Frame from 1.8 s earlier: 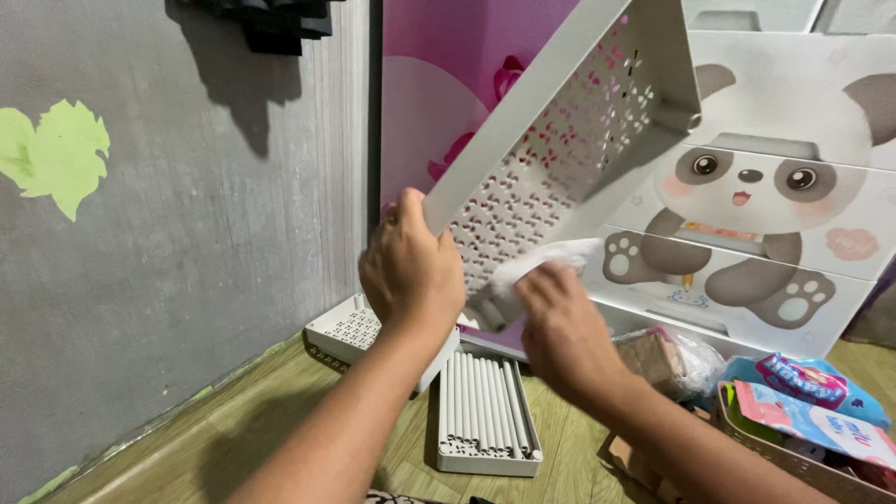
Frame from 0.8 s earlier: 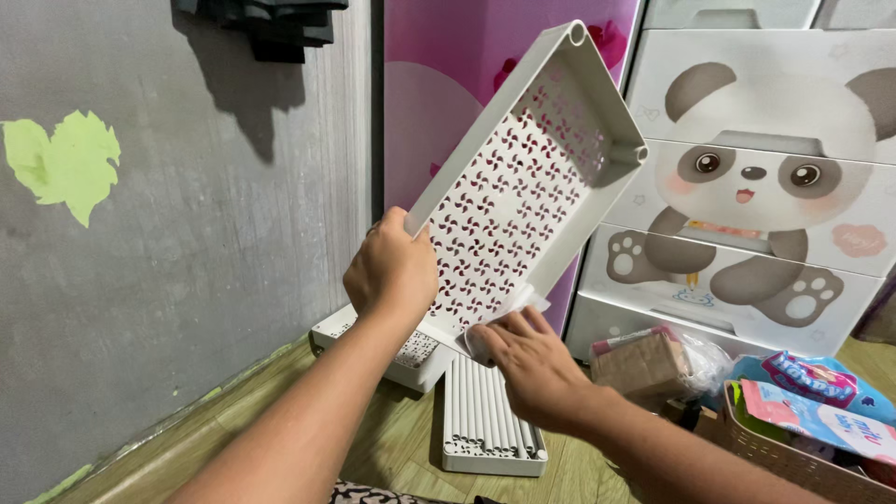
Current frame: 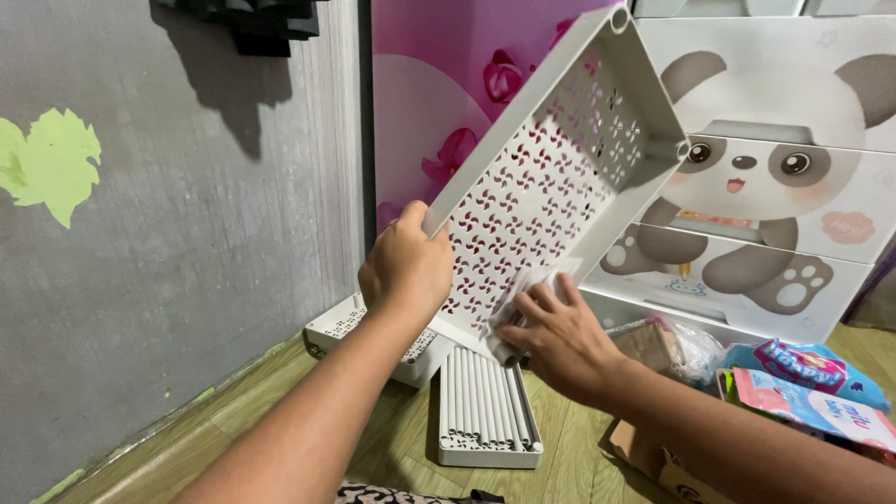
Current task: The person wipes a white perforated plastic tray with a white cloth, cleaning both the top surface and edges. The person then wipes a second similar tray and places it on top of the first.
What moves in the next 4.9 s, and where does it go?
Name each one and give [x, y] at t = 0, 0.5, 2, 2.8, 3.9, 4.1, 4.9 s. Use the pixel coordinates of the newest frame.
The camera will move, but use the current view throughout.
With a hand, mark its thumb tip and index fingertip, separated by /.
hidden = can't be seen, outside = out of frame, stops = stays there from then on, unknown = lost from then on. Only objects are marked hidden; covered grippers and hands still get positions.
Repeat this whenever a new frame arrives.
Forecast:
white perforated plastic tray: [546, 185] [530, 215] [524, 217] [497, 236] [477, 264] stops
white cloth: [535, 291] [600, 232] [537, 300] [504, 321] [562, 266] [601, 237] [501, 220]
left hand: [442, 223]/[430, 228] [431, 242]/[421, 241] [424, 250]/[420, 249] [404, 238]/[400, 237] [374, 261]/[383, 257] [398, 263]/[393, 276] [410, 271]/[404, 323]
right hand: [527, 356]/[496, 332] [586, 295]/[557, 259] [535, 289]/[536, 287] [491, 375]/[485, 349] [536, 323]/[530, 290] [540, 288]/[559, 261] [467, 288]/[481, 252]

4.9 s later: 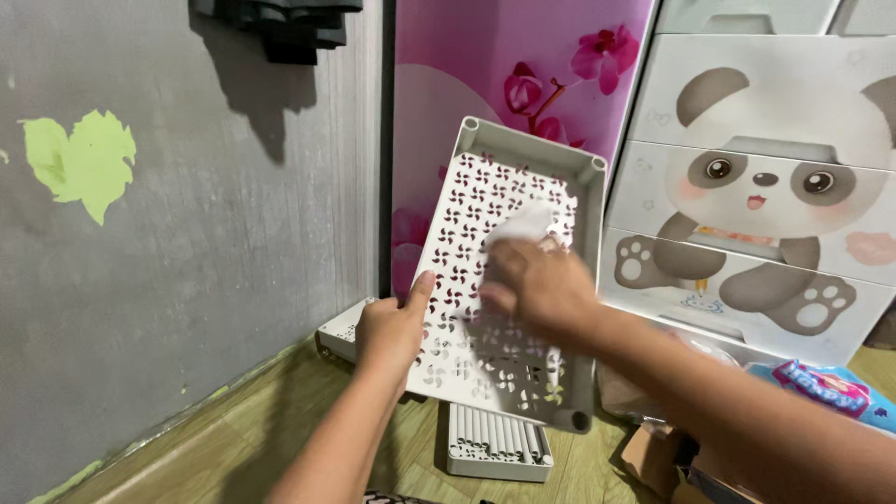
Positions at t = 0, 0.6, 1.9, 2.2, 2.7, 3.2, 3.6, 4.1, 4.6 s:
white perforated plastic tray: [504, 273] [516, 312] [520, 317] [524, 324] [535, 337] [533, 346] [544, 355] [515, 236] [503, 183]
white cloth: [524, 228] [587, 216] [471, 261] [548, 223] [524, 214] [482, 270] [563, 209] [427, 327] [432, 324]
left hand: [432, 276]/[424, 327] [441, 292]/[431, 342] [438, 285]/[421, 339] [442, 292]/[423, 345] [445, 291]/[433, 339] [441, 300]/[431, 352] [461, 300]/[441, 357] [425, 243]/[422, 291] [405, 225]/[421, 257]
right hand: [488, 294]/[502, 260] [529, 254]/[552, 216] [467, 331]/[450, 292] [504, 263]/[521, 250] [489, 266]/[495, 225] [476, 328]/[468, 283] [527, 261]/[529, 219] [446, 377]/[417, 351] [435, 349]/[427, 293]

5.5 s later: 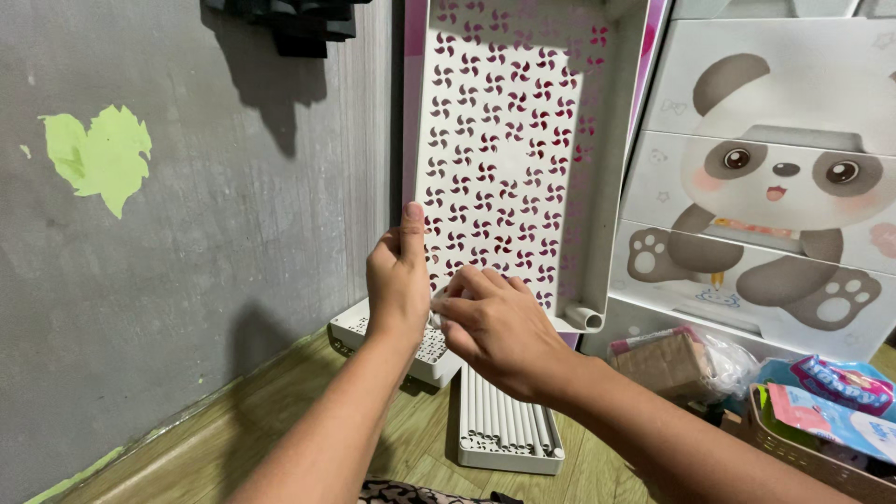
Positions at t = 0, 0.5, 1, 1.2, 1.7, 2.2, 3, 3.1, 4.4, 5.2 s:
white perforated plastic tray: [515, 157] [527, 149] [528, 160] [521, 172] [504, 174] [485, 171] [490, 205] [495, 218] [520, 291] [487, 190]
white cloth: [440, 304] [454, 304] [451, 312] [478, 321] [461, 312] [447, 306] [485, 253] [500, 234] [529, 187] [428, 332]
left hand: [411, 207]/[431, 248] [424, 205]/[442, 239] [423, 211]/[441, 240] [425, 216]/[432, 258] [412, 211]/[418, 251] [404, 215]/[406, 249] [403, 228]/[414, 283] [407, 233]/[417, 289] [424, 265]/[428, 313] [411, 235]/[420, 267]
right hand: [452, 330]/[436, 312] [460, 305]/[460, 298] [446, 321]/[458, 320] [474, 316]/[482, 315] [461, 333]/[461, 321] [443, 354]/[449, 317] [477, 290]/[501, 240] [478, 268]/[510, 211] [513, 221]/[539, 173] [434, 368]/[430, 332]

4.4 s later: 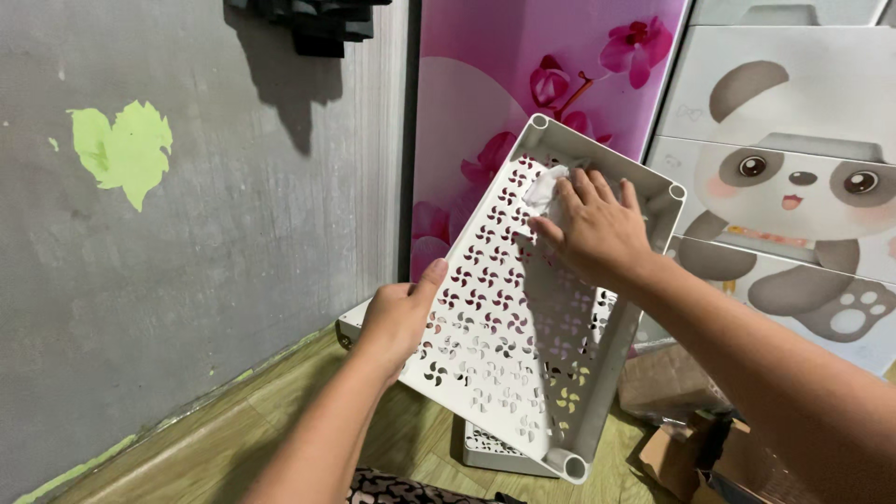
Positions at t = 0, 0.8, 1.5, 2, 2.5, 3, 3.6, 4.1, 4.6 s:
white perforated plastic tray: [535, 294] [505, 192] [464, 206] [443, 228] [468, 243] [531, 246] [551, 245] [547, 222] [511, 219]
white cloth: [546, 190] [444, 331] [524, 330] [553, 290] [566, 293] [604, 318] [494, 335] [566, 291] [619, 272]
left hand: [440, 265]/[442, 313] [429, 236]/[435, 267] [355, 208]/[361, 224] [331, 230]/[340, 253] [347, 249]/[363, 276] [414, 255]/[424, 277] [433, 279]/[450, 292] [409, 252]/[430, 274] [374, 262]/[400, 275]
right hand: [530, 223]/[556, 177] [449, 367]/[445, 332] [544, 335]/[525, 330] [566, 307]/[553, 299] [588, 311]/[566, 303] [595, 357]/[593, 313] [528, 376]/[502, 322] [553, 358]/[548, 300] [620, 315]/[612, 264]

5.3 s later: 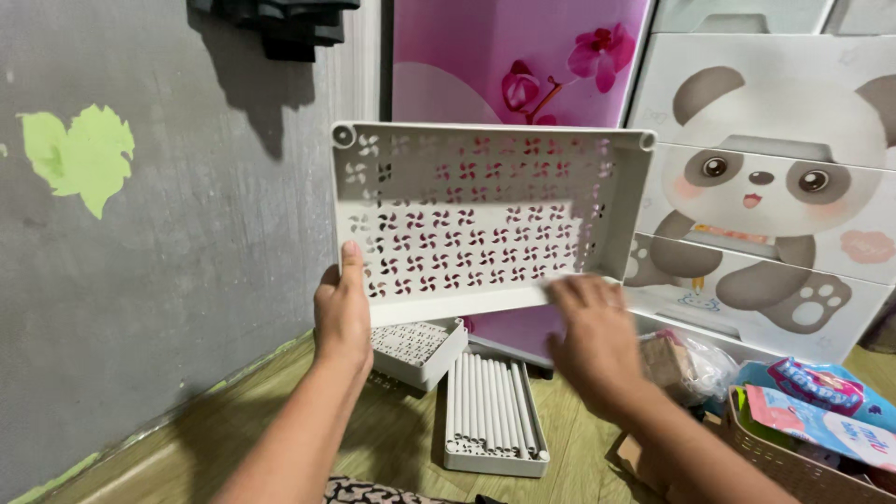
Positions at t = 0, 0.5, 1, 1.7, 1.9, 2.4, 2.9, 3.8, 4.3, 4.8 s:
white perforated plastic tray: [490, 220] [519, 237] [493, 227] [494, 221] [462, 216] [486, 226] [467, 222] [490, 246] [485, 266] [539, 303]
white cloth: [554, 283] [414, 312] [467, 314] [437, 298] [506, 282] [404, 310] [504, 287] [431, 311] [563, 264] [459, 281]
left hand: [349, 246]/[373, 270] [383, 251]/[402, 277] [363, 251]/[381, 289] [359, 248]/[374, 287] [331, 246]/[356, 272] [349, 256]/[375, 278] [334, 249]/[356, 277] [355, 252]/[371, 289] [351, 252]/[360, 284] [394, 261]/[405, 297]
right hand: [559, 333]/[544, 277] [430, 371]/[412, 313] [478, 322]/[471, 323] [435, 346]/[432, 308] [505, 324]/[499, 284] [426, 378]/[397, 321] [508, 343]/[492, 292] [432, 366]/[431, 324] [562, 277]/[557, 267] [460, 292]/[460, 292]

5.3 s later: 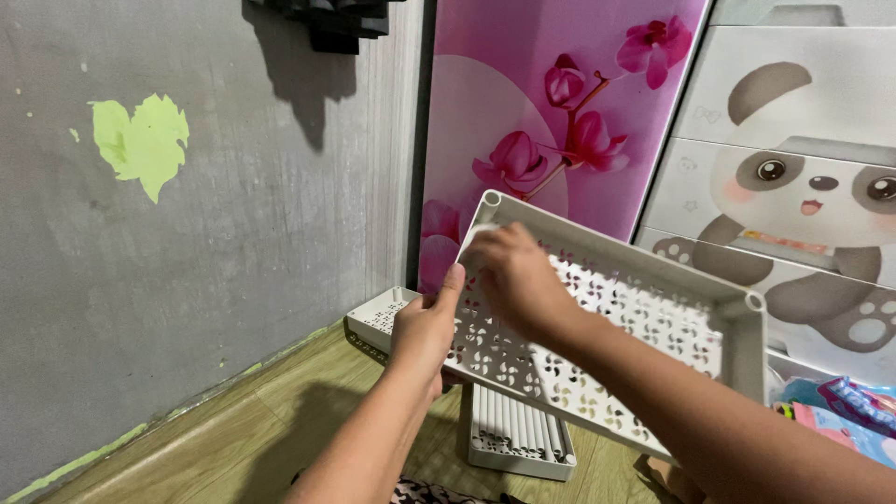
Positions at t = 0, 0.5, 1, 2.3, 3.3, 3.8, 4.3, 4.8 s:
white perforated plastic tray: [599, 325] [607, 331] [606, 327] [569, 272] [576, 269] [558, 225] [560, 230] [563, 247]
white cloth: [479, 238] [491, 232] [472, 250] hidden [437, 304] [430, 296] [453, 287] [436, 302]
left hand: [457, 270]/[459, 310] [458, 279]/[466, 323] [450, 275]/[464, 317] [419, 239]/[432, 267] [420, 253]/[433, 275] [410, 252]/[426, 262] [409, 251]/[424, 261] [415, 256]/[427, 271]
right hand: [487, 268]/[465, 259] [486, 277]/[481, 240] [465, 287]/[458, 279] [446, 323]/[416, 305] [454, 304]/[433, 300] [436, 309]/[433, 308] [460, 279]/[461, 275] [446, 307]/[437, 305]

